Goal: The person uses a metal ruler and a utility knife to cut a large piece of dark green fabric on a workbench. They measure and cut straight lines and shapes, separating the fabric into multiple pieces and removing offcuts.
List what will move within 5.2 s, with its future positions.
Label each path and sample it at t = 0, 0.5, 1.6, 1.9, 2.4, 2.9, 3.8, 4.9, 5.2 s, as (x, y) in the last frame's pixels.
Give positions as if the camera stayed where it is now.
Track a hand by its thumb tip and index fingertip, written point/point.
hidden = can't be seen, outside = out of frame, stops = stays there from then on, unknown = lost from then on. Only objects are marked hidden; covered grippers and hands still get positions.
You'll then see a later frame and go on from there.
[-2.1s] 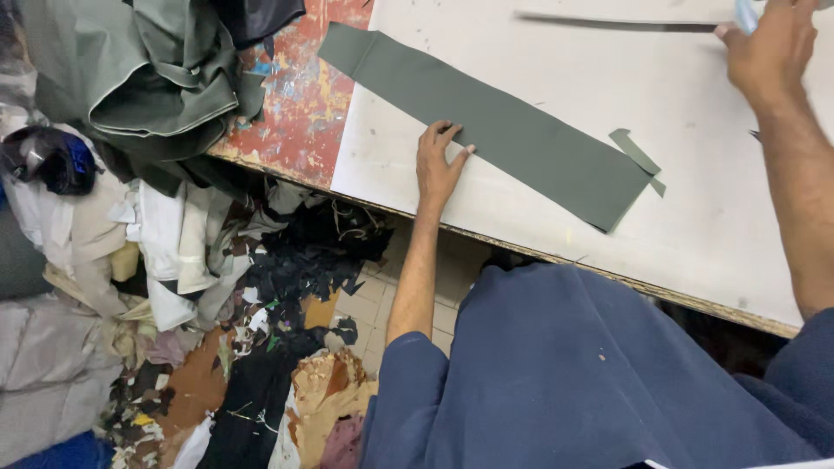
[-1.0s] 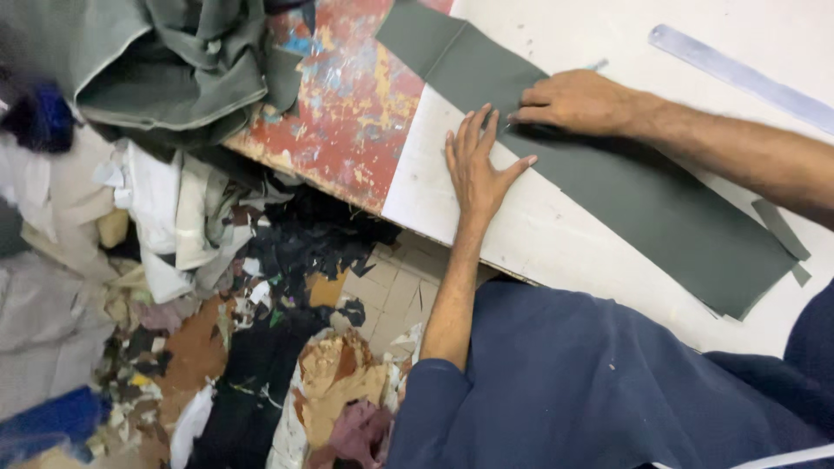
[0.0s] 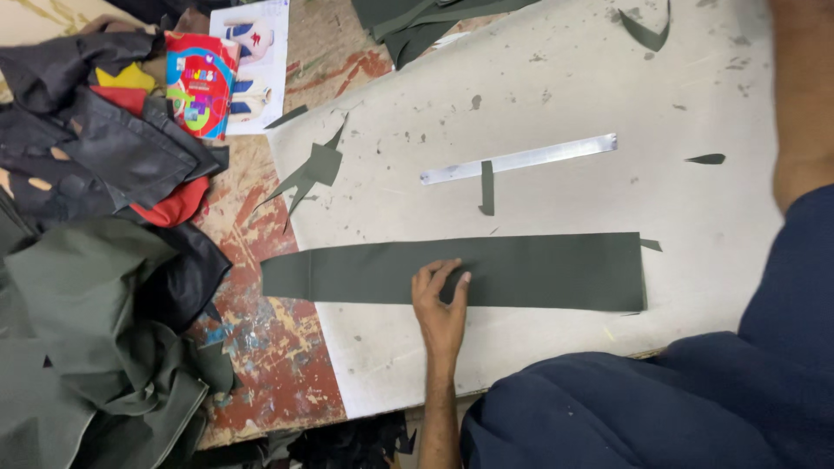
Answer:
blue utility knife: (648, 127) (570, 322) (598, 261) (629, 259) (610, 257) (599, 257) (605, 246) (612, 240) (615, 242)
shorter dark green fabric panel: hidden (476, 243) (494, 267) (496, 278) (499, 274) (498, 272) (499, 268) stops
left hand: (467, 279)/(459, 265) (447, 260)/(453, 212) (378, 257)/(377, 245) (369, 262)/(368, 260) (376, 255)/(372, 255) (385, 287)/(366, 281) (384, 262)/(368, 260) (380, 265)/(372, 270) (380, 263)/(371, 270)

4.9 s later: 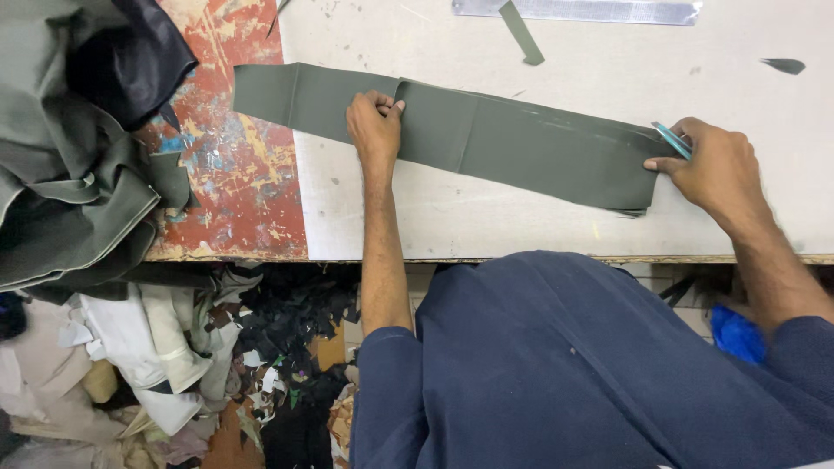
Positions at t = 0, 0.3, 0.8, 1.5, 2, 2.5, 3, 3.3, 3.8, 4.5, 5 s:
blue utility knife: (674, 141) (674, 145) (672, 137) (434, 111) (392, 70) (439, 94) (489, 118) (558, 142) (703, 241) outside outside
long dark green fabric strip: (328, 100) (328, 100) (328, 100) (328, 100) (328, 100) (328, 100) (529, 170) (595, 193) (621, 197) (596, 178) outside
shorter dark green fabric panel: (526, 145) (528, 148) (532, 146) (524, 138) (524, 138) (524, 138) (522, 135) (578, 158) (586, 164) (567, 158) (616, 1)
tapered dark green fabric offcut: hidden hidden hidden hidden hidden hidden (295, 117) (301, 120) (332, 132) stops
left hand: (401, 105)/(391, 110) (402, 105)/(390, 110) (394, 106)/(384, 112) (408, 146)/(320, 123) (404, 149)/(307, 128) (401, 148)/(317, 124) (376, 107)/(359, 78) (365, 108)/(349, 71) (521, 143)/(479, 118) (518, 132)/(481, 115) unknown
right hand: (645, 169)/(674, 147) (647, 175)/(679, 149) (648, 164)/(681, 142) (466, 100)/(424, 105) (397, 135)/(377, 138) (434, 28)/(423, 20) (485, 135)/(502, 115) (561, 148)/(569, 134) (706, 263)/(702, 229) outside outside

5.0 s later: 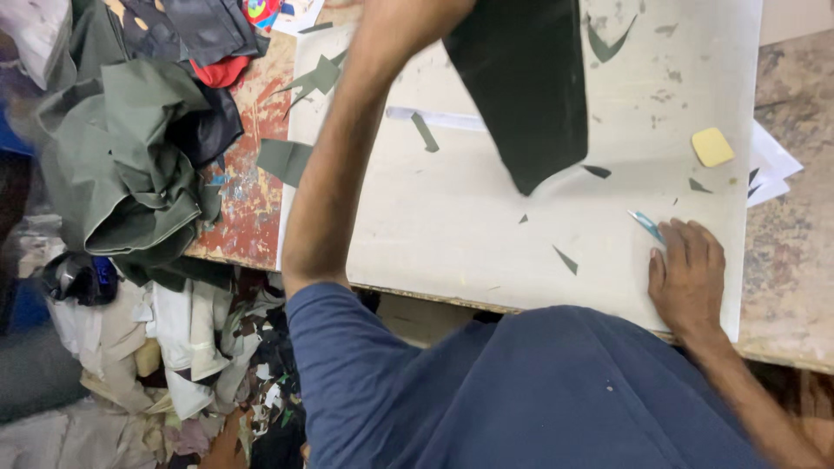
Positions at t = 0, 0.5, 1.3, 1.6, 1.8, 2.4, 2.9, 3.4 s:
blue utility knife: (648, 227) (639, 209) (631, 187) (638, 184) (649, 203) (501, 220) (483, 240) (468, 248)
long dark green fabric strip: (480, 99) outside hidden hidden hidden hidden hidden hidden
shorter dark green fabric panel: (481, 94) outside hidden hidden hidden hidden hidden hidden
tapered dark green fabric offcut: (287, 162) (287, 162) (280, 156) (282, 150) (285, 153) (414, 195) (431, 188) (430, 189)
right hand: (655, 253)/(662, 225) (662, 240)/(657, 212) (647, 199)/(649, 199) (653, 203)/(658, 198) (663, 217)/(672, 210) (496, 229)/(495, 208) (497, 247)/(478, 221) (482, 240)/(466, 234)

